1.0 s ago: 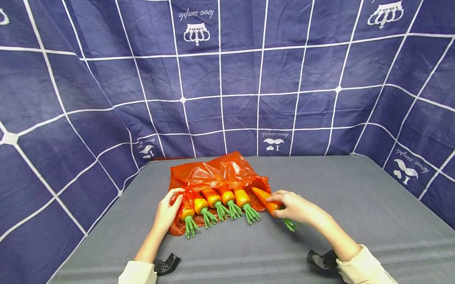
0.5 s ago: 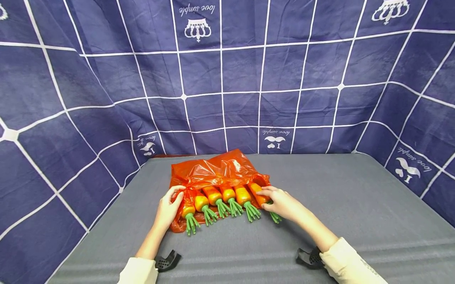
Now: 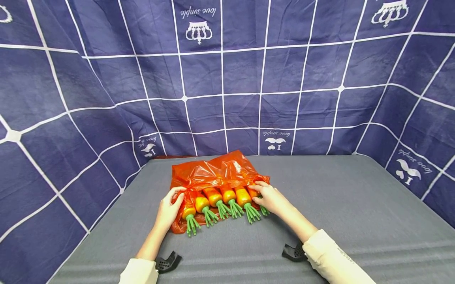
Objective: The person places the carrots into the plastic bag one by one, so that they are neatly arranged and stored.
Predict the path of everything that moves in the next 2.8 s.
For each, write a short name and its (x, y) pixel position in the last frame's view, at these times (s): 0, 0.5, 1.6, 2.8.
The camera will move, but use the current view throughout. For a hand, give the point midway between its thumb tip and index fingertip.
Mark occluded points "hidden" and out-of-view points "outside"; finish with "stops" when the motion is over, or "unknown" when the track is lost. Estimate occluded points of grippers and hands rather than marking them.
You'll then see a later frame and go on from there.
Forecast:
right hand: (249, 195) (247, 194) (273, 191) unknown

